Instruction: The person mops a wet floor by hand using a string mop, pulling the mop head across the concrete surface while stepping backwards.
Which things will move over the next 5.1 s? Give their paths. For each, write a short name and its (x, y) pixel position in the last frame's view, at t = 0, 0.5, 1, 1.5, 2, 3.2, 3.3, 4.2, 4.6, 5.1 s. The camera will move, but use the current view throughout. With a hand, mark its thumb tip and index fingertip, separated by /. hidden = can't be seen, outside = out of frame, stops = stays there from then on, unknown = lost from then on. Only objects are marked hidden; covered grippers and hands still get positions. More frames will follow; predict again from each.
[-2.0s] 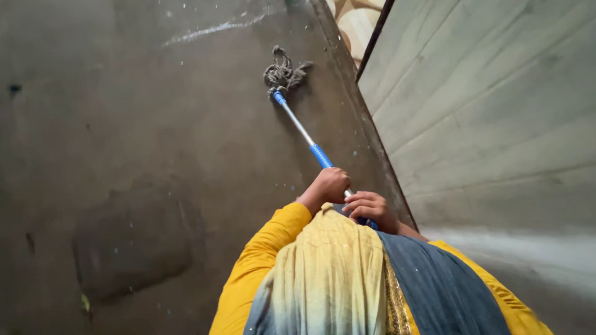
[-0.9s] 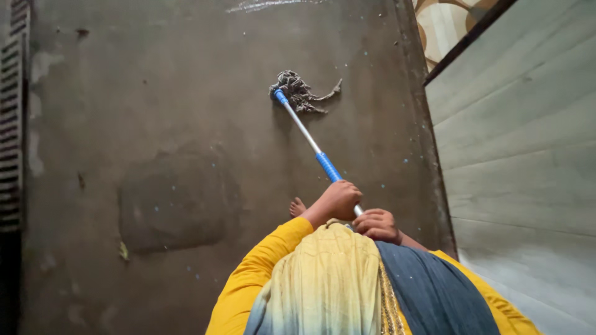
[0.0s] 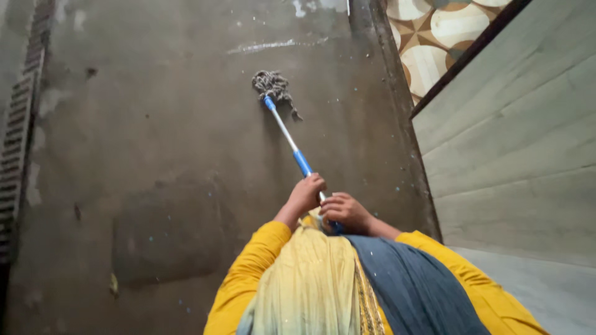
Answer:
string mop with blue and silver handle: (292, 143) (328, 181) (293, 141) (255, 98) (263, 112) (257, 126) (249, 110) (239, 83) (236, 125) (232, 157)
left hand: (323, 195)/(323, 190) (375, 232)/(383, 226) (339, 200)/(342, 193) (285, 167)/(285, 161) (288, 173)/(292, 170) (297, 197)/(303, 188) (285, 180)/(289, 172) (257, 154)/(262, 149) (272, 192)/(272, 188) (271, 226)/(276, 222)
right hand: (327, 221)/(327, 219) (380, 265)/(388, 259) (329, 211)/(339, 208) (268, 170)/(274, 168) (285, 185)/(283, 184) (273, 201)/(284, 198) (259, 181)/(270, 180) (243, 158)/(241, 157) (246, 200)/(252, 202) (241, 241)/(250, 239)

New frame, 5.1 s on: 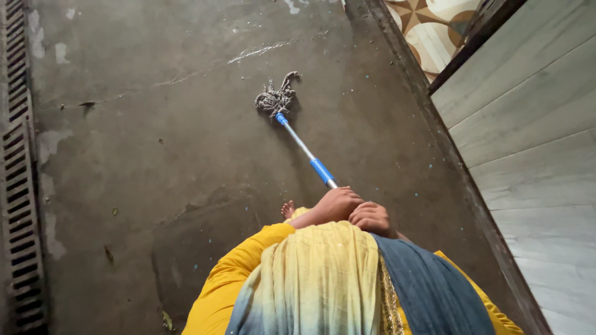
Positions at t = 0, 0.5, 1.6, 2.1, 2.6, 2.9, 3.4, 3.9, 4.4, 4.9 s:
string mop with blue and silver handle: (308, 154) (287, 118) (278, 55) (307, 72) (282, 51) (253, 21) (243, 11) (268, 10) (285, 9) outside
left hand: (355, 216)/(359, 210) (333, 186)/(336, 180) (311, 112)/(314, 104) (349, 126)/(351, 121) (333, 103)/(334, 98) (294, 81)/(294, 76) (273, 73)/(276, 68) (305, 65)/(306, 56) (329, 61)/(327, 53) (293, 28)/(290, 24)
right hand: (353, 232)/(358, 229) (324, 190)/(332, 191) (303, 115)/(309, 112) (351, 120)/(360, 119) (326, 103)/(334, 101) (282, 74)/(288, 71) (265, 72)/(267, 71) (299, 61)/(303, 57) (330, 58)/(325, 56) (288, 29)/(285, 28)

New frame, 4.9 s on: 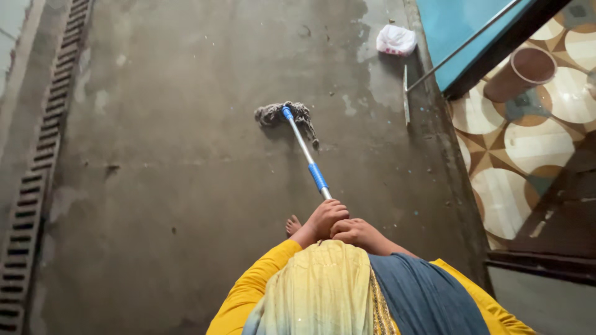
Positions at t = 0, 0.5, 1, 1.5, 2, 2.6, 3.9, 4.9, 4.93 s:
string mop with blue and silver handle: (310, 160) (289, 103) (318, 131) (376, 176) (368, 145) (326, 70) (376, 92) (322, 21) (323, 21)
left hand: (345, 226)/(342, 220) (307, 157)/(310, 148) (352, 193)/(353, 186) (415, 242)/(415, 234) (406, 214)/(405, 213) (338, 130)/(340, 126) (407, 155)/(405, 149) (331, 81)/(334, 75) (332, 81)/(335, 75)
right hand: (338, 249)/(336, 245) (310, 169)/(308, 167) (346, 209)/(344, 203) (415, 263)/(415, 259) (402, 232)/(397, 226) (340, 135)/(336, 132) (411, 166)/(416, 165) (329, 86)/(329, 84) (329, 85)/(330, 83)

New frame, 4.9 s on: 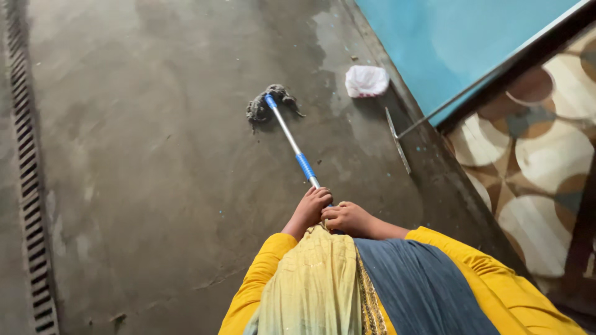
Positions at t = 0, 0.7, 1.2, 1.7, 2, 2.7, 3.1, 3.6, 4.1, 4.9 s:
string mop with blue and silver handle: (297, 151) (352, 173) (346, 169) (281, 115) (268, 100) (293, 130) (303, 145) (266, 104) (245, 76) (267, 123)
left hand: (329, 209)/(330, 202) (396, 213)/(393, 207) (398, 214)/(397, 210) (323, 164)/(320, 161) (302, 155)/(305, 150) (341, 178)/(341, 168) (356, 194)/(359, 188) (317, 158)/(319, 152) (279, 133)/(282, 131) (318, 179)/(317, 174)
right hand: (332, 232)/(331, 229) (405, 241)/(411, 236) (412, 244)/(409, 236) (319, 184)/(322, 176) (308, 169)/(302, 168) (337, 194)/(341, 192) (356, 212)/(354, 204) (304, 166)/(310, 161) (274, 143)/(270, 140) (311, 187)/(314, 185)

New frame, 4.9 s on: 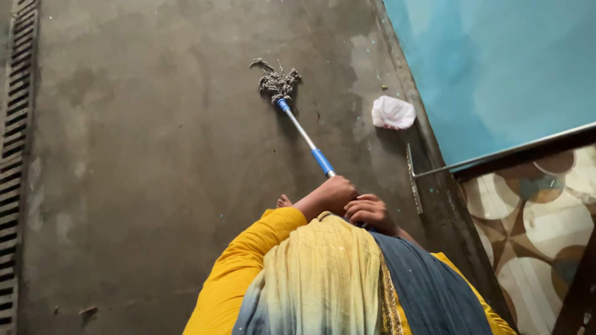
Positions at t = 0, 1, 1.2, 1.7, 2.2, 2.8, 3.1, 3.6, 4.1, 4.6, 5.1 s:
string mop with blue and silver handle: (312, 145) (277, 97) (266, 79) (274, 71) (313, 118) (323, 116) (315, 80) (302, 33) (341, 66) (383, 99) (383, 53)
left hand: (349, 211)/(349, 205) (314, 166)/(316, 162) (292, 141)/(293, 137) (293, 136)/(300, 112) (339, 175)/(343, 170) (350, 176)/(351, 170) (340, 134)/(341, 129) (312, 85)/(315, 74) (355, 116)/(357, 105) (395, 160)/(401, 155) (389, 115)/(395, 111)
right hand: (351, 223)/(354, 221) (299, 165)/(307, 164) (275, 141)/(284, 137) (289, 132)/(291, 130) (336, 190)/(331, 187) (349, 191)/(343, 181) (332, 149)/(327, 141) (301, 80)/(305, 74) (346, 123)/(353, 116) (391, 171)/(386, 162) (386, 115)/(386, 109)

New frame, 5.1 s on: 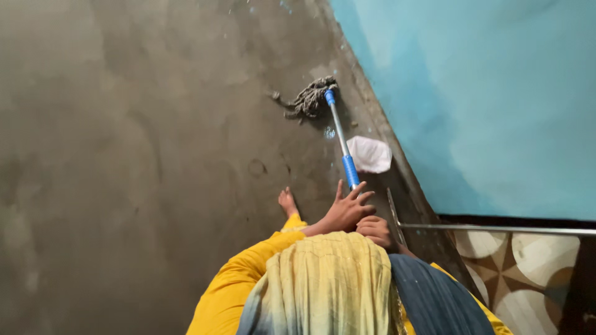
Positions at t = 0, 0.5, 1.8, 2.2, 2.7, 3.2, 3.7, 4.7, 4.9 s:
string mop with blue and silver handle: (346, 151) (333, 95) (356, 120) (315, 57) (296, 48) (338, 83) (334, 80) (250, 8) (261, 17)
left hand: (363, 217)/(370, 211) (338, 153)/(343, 147) (397, 182)/(401, 174) (342, 116)/(344, 111) (310, 107)/(313, 103) (374, 128)/(371, 126) (382, 140)/(384, 134) (282, 68)/(284, 66) (296, 77)/(296, 75)
right hand: (360, 247)/(360, 237) (330, 170)/(332, 161) (406, 206)/(408, 198) (339, 118)/(346, 116) (321, 127)/(311, 115) (390, 149)/(394, 145) (396, 148)/(397, 142) (287, 75)/(283, 66) (302, 79)/(299, 77)

